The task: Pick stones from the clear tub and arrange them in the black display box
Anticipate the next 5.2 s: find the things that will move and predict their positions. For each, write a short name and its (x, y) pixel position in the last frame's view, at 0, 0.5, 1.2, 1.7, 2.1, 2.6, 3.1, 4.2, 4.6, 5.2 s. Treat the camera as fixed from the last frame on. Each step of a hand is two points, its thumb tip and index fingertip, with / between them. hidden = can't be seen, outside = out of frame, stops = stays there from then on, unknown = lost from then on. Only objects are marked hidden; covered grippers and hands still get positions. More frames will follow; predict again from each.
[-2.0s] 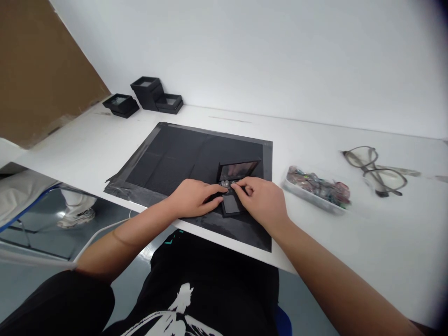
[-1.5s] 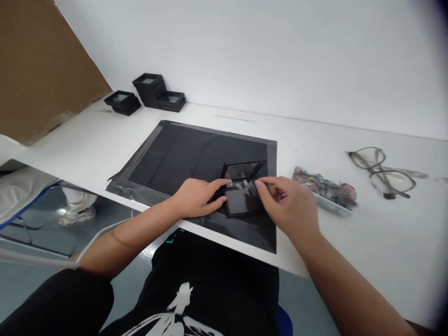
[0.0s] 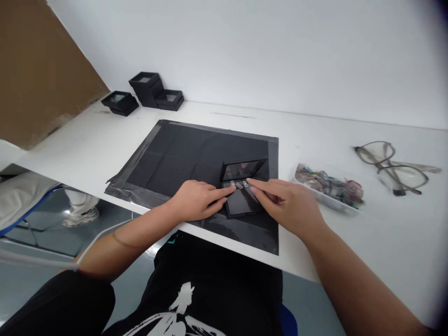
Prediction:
small pale gray stone: hidden hidden hidden hidden (329, 188) (353, 171) (385, 168) outside (339, 158) (279, 182)
left hand: (225, 200)/(234, 189) (227, 202)/(229, 186) (244, 213)/(251, 207) (277, 235)/(288, 235) (280, 241)/(291, 239) (279, 240)/(283, 237) (279, 245)/(285, 239) (263, 207)/(274, 204) (263, 192)/(272, 181) (272, 185)/(274, 179)
right hand: (255, 189)/(247, 182) (259, 188)/(251, 184) (338, 182)/(344, 178) (344, 193)/(339, 187) (335, 194)/(328, 190) (357, 175)/(356, 175) (388, 164)/(379, 161) outside/(441, 171) (334, 154)/(333, 151) (277, 183)/(273, 181)

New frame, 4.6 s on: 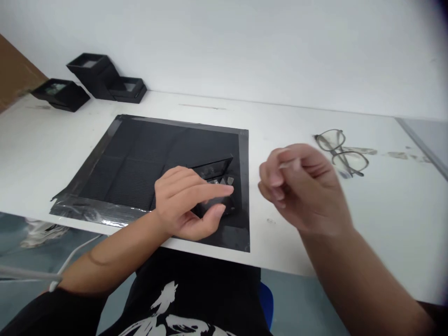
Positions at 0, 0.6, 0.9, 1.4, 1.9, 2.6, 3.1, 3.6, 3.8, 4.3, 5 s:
small pale gray stone: (287, 165) (237, 189) (235, 191) (226, 199) (231, 186) (232, 186) (220, 179) stops
left hand: (220, 202)/(228, 191) (231, 191)/(230, 187) (225, 188)/(230, 189) (225, 196)/(224, 202) (222, 193)/(226, 188) (225, 192)/(232, 189) (175, 158)/(186, 137) (202, 174)/(205, 150) (195, 165)/(205, 149) (181, 163)/(189, 134) (204, 212)/(208, 176)
right hand: (283, 160)/(281, 158) (234, 190)/(229, 189) (236, 200)/(232, 191) (228, 209)/(227, 198) (230, 193)/(225, 180) (233, 192)/(226, 185) (223, 183)/(222, 175) (221, 185)/(218, 179) (219, 182)/(217, 175) (222, 180)/(221, 174) (219, 184)/(216, 179)

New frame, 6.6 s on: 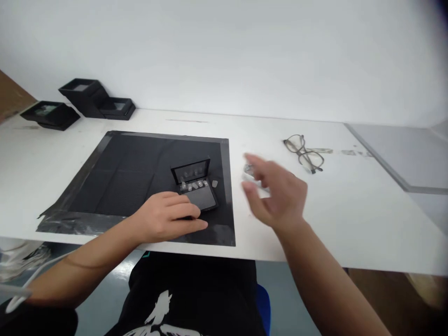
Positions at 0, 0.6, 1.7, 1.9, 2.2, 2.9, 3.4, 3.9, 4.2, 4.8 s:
clear plastic tub of stones: (251, 175) (281, 186) (271, 184) (270, 184) (272, 185) (269, 184) stops
shiny translucent gray stone: hidden hidden hidden hidden (289, 179) (296, 192) (288, 198) (280, 205) (240, 211) (248, 217)
left hand: (199, 222)/(203, 224) (278, 197)/(281, 170) (251, 199)/(247, 197) (254, 200)/(251, 198) (258, 203)/(254, 200) (289, 196)/(298, 180) (290, 197)/(292, 183) (306, 227)/(283, 193) (253, 227)/(242, 200) (254, 229)/(251, 204)
right hand: (240, 181)/(241, 159) (282, 169)/(269, 170) (276, 176)/(271, 180) (279, 179)/(277, 186) (289, 175)/(288, 177) (292, 189)/(290, 194) (282, 189)/(276, 192) (278, 200)/(270, 213) (302, 161)/(306, 157) (264, 190)/(264, 191)

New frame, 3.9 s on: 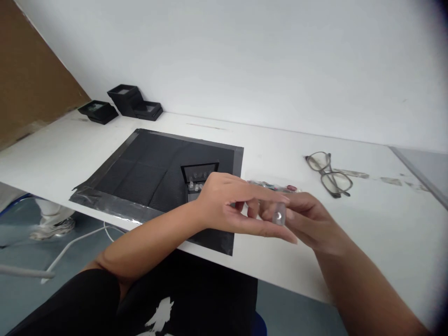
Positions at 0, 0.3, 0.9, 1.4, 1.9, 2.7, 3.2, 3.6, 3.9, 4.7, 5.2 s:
shiny translucent gray stone: (279, 215) (238, 214) (247, 223) (248, 227) (248, 229) hidden hidden hidden hidden hidden hidden
small blue-gray stone: hidden hidden hidden (292, 188) (322, 180) (341, 187) (320, 199) (308, 195) (305, 189) (291, 181) (249, 203)
left hand: (303, 241)/(284, 203) (248, 233)/(240, 203) (251, 236)/(251, 210) (251, 241)/(251, 215) (251, 242)/(251, 215) (289, 197)/(279, 168) (323, 215)/(314, 205) (314, 210)/(305, 204) (309, 203)/(301, 198) (294, 190)/(282, 188) (250, 196)/(241, 200)
right hand: (279, 209)/(268, 222) (317, 176)/(323, 172) (273, 203)/(274, 204) (296, 191)/(293, 187) (329, 177)/(320, 180) (346, 186)/(337, 191) (326, 197)/(318, 203) (314, 194)/(310, 201) (310, 190)/(306, 181) (298, 178)/(293, 176) (290, 185)/(291, 171)

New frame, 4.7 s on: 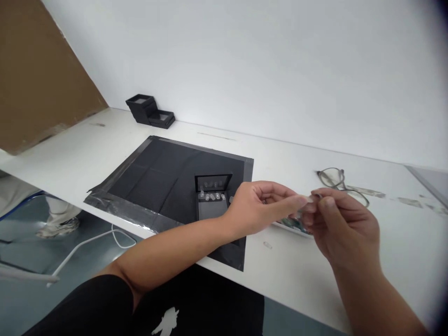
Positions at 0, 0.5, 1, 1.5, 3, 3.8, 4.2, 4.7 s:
small blue-gray stone: (310, 199) (274, 220) (205, 236) (196, 232) (208, 210) (207, 209) (206, 209) (203, 208)
left hand: (316, 209)/(300, 206) (277, 215)/(263, 216) (197, 232)/(196, 238) (193, 228)/(194, 234) (204, 210)/(205, 191) (200, 215)/(199, 197) (200, 216)/(198, 204) (197, 214)/(198, 203)
right hand: (317, 196)/(311, 194) (306, 202)/(307, 188) (218, 248)/(205, 226) (191, 238)/(183, 224) (205, 211)/(204, 209) (206, 210)/(205, 203) stops

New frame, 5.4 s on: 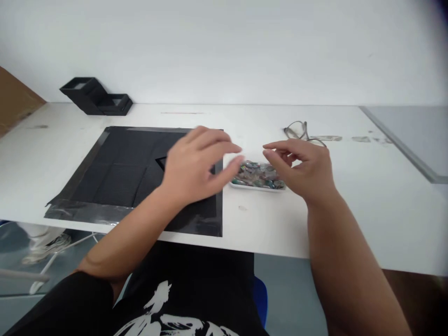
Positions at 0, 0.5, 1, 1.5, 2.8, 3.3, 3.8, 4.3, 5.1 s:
flat gray stone: (205, 176) (205, 175) (205, 173) (173, 184) hidden (191, 195) (190, 194) hidden hidden
left hand: (241, 158)/(239, 153) (152, 163)/(152, 157) (131, 170)/(145, 165) (161, 193)/(159, 186) (160, 185)/(172, 176) (154, 178)/(168, 171) (155, 177)/(170, 171) (154, 178)/(169, 173) (172, 193)/(179, 192)
right hand: (265, 154)/(262, 153) (213, 183)/(206, 175) (206, 174)/(205, 176) (166, 174)/(167, 191) (186, 191)/(195, 194) (191, 196)/(189, 195) (193, 196)/(188, 195) (186, 192)/(186, 188) (243, 207)/(243, 204)

